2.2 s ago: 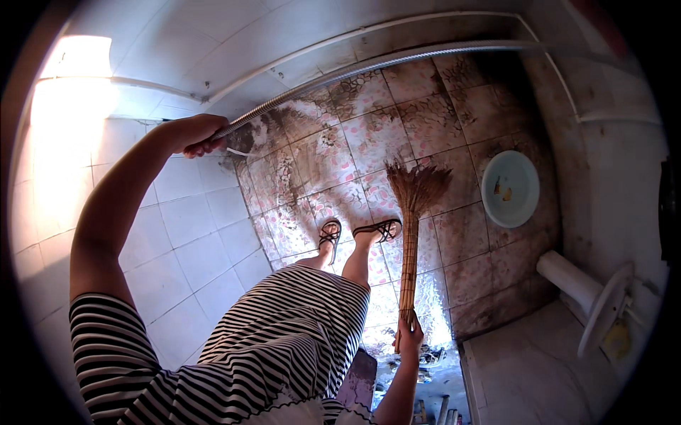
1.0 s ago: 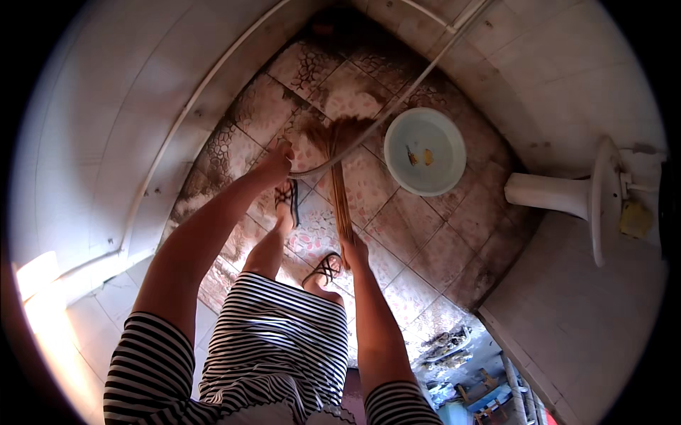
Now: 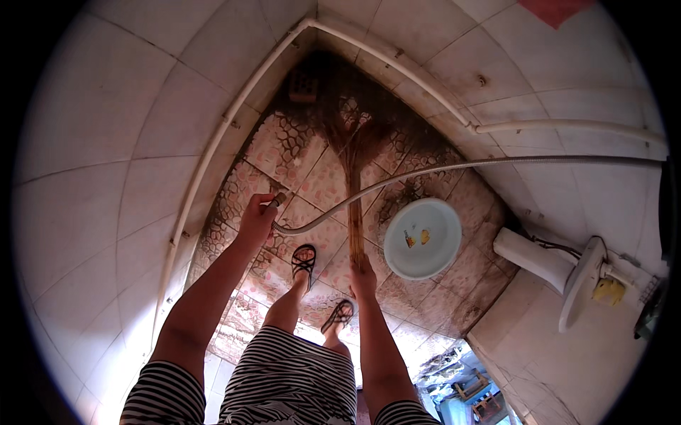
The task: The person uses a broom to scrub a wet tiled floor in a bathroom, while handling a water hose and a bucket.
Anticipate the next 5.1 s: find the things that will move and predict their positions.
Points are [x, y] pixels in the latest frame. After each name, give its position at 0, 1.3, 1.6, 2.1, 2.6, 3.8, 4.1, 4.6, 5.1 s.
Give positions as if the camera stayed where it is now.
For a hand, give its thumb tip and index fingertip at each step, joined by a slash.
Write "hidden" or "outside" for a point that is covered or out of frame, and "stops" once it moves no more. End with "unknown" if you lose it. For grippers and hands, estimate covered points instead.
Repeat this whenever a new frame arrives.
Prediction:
straw hand broom: [353, 191] [417, 183] [432, 219] [405, 212] [392, 281] [439, 367] [436, 359] [432, 358] [449, 361]
flexible metal shower hose: [436, 169] [482, 165] [472, 153] [474, 155] [459, 152] [526, 279] [521, 286] [546, 291] [561, 298]
left hand: [276, 207]/[273, 197] [390, 181]/[384, 176] [393, 187]/[387, 184] [418, 198]/[412, 191] [405, 219]/[403, 213] [503, 333]/[503, 325] [496, 326]/[496, 318] [511, 330]/[509, 327] [538, 319]/[537, 318]
right hand: [351, 255]/[359, 247] [410, 231]/[409, 228] [424, 281]/[425, 274] [397, 262]/[394, 257] [392, 343]/[394, 333] [417, 389]/[412, 385] [410, 386]/[407, 382] [406, 389]/[403, 383] [420, 391]/[416, 384]

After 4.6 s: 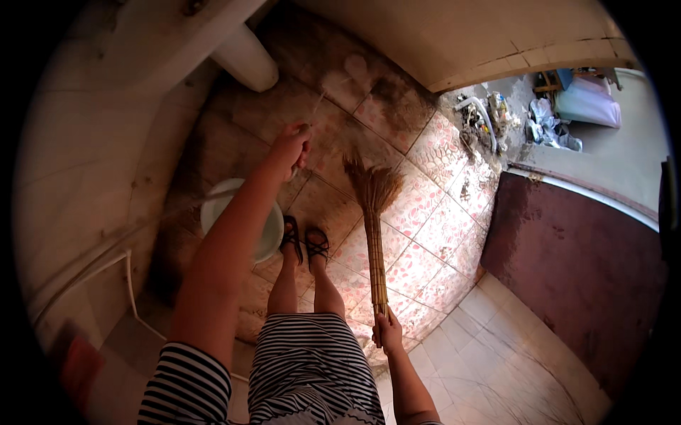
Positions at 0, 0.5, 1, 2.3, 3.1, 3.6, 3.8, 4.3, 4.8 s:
straw hand broom: [373, 242] [367, 238] [379, 229] [417, 211] [379, 194] [384, 197] stops
flexible metal shower hose: [149, 221] [121, 270] [122, 191] [127, 213] [114, 210] [118, 172] [112, 190] [113, 187] [121, 201]
left hand: [308, 130]/[310, 129] [267, 85]/[267, 86] [285, 60]/[283, 56] [314, 14]/[311, 15] [295, 14]/[296, 18] [289, 20]/[295, 28] [286, 25]/[295, 33] [305, 31]/[310, 38] [368, 61]/[367, 72]
right hand: [380, 313]/[381, 304] [366, 320]/[364, 312] [377, 309]/[373, 303] [421, 293]/[416, 286] [390, 287]/[383, 283] [387, 288]/[381, 282] [388, 289]/[383, 284] [385, 286]/[379, 282] [383, 289]/[377, 283]

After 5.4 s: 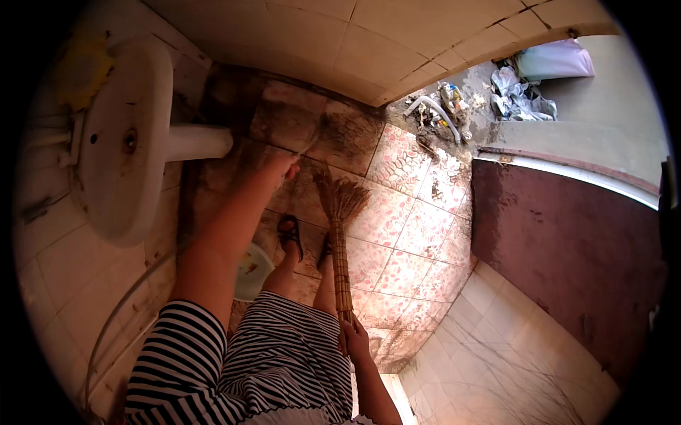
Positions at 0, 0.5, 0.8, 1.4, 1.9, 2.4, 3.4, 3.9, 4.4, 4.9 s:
straw hand broom: [339, 251] [343, 254] [345, 252] [291, 198] [338, 182] [279, 186] [287, 117] [250, 107] [248, 93] [315, 172]
flexible metal shower hose: [149, 271] [144, 328] [142, 277] [144, 301] [164, 307] [155, 270] [171, 269] [168, 250] [182, 256] [180, 287]
left hand: [294, 152]/[294, 164] [260, 148]/[263, 160] [277, 161]/[280, 172] [248, 172]/[250, 178] [240, 170]/[245, 174] [215, 173]/[220, 175] [231, 150]/[235, 148] [215, 154]/[221, 150] [223, 154]/[230, 149] [235, 205]/[242, 202]
right hand: [345, 321]/[346, 312] [349, 323]/[347, 317] [352, 321]/[350, 315] [301, 261]/[298, 243] [353, 248]/[353, 243] [319, 240]/[325, 230] [330, 133]/[330, 132] [288, 108]/[290, 101] [281, 100]/[286, 93] [375, 194]/[375, 195]

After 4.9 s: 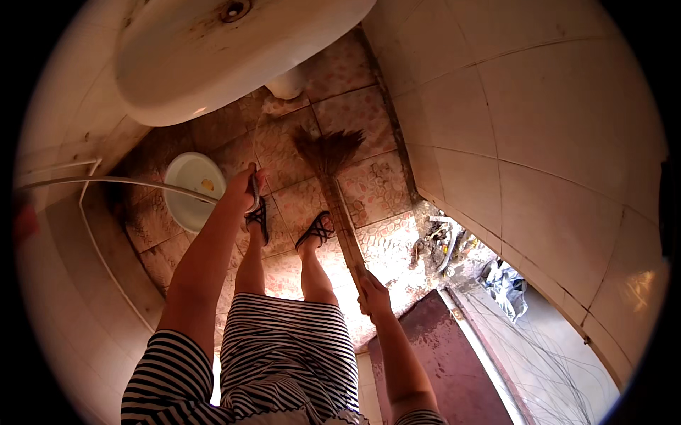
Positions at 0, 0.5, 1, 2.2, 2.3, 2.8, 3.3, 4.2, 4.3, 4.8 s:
straw hand broom: [337, 210] [308, 218] [213, 202] [181, 154] [183, 161] [165, 142] [153, 159] [218, 237] [233, 240] [311, 240]
flexible metal shower hose: [138, 182] [116, 194] [92, 169] [103, 164] [102, 171] [106, 167] [109, 192] [163, 273] [166, 315] [186, 279]
left hand: [251, 163]/[258, 167] [219, 183]/[227, 186] [166, 168]/[171, 172] [147, 152]/[153, 154] [151, 152]/[157, 154] [142, 168]/[147, 171] [128, 245]/[129, 244] [249, 365]/[250, 365] [250, 360]/[254, 361] [297, 339]/[298, 338]
right hand: [363, 276]/[360, 272] [311, 258]/[300, 269] [260, 273]/[242, 279] [209, 170]/[210, 186] [218, 184]/[223, 196] [183, 152]/[173, 164] [184, 151]/[183, 169] [249, 238]/[253, 259] [255, 229]/[262, 250] [371, 254]/[376, 242]

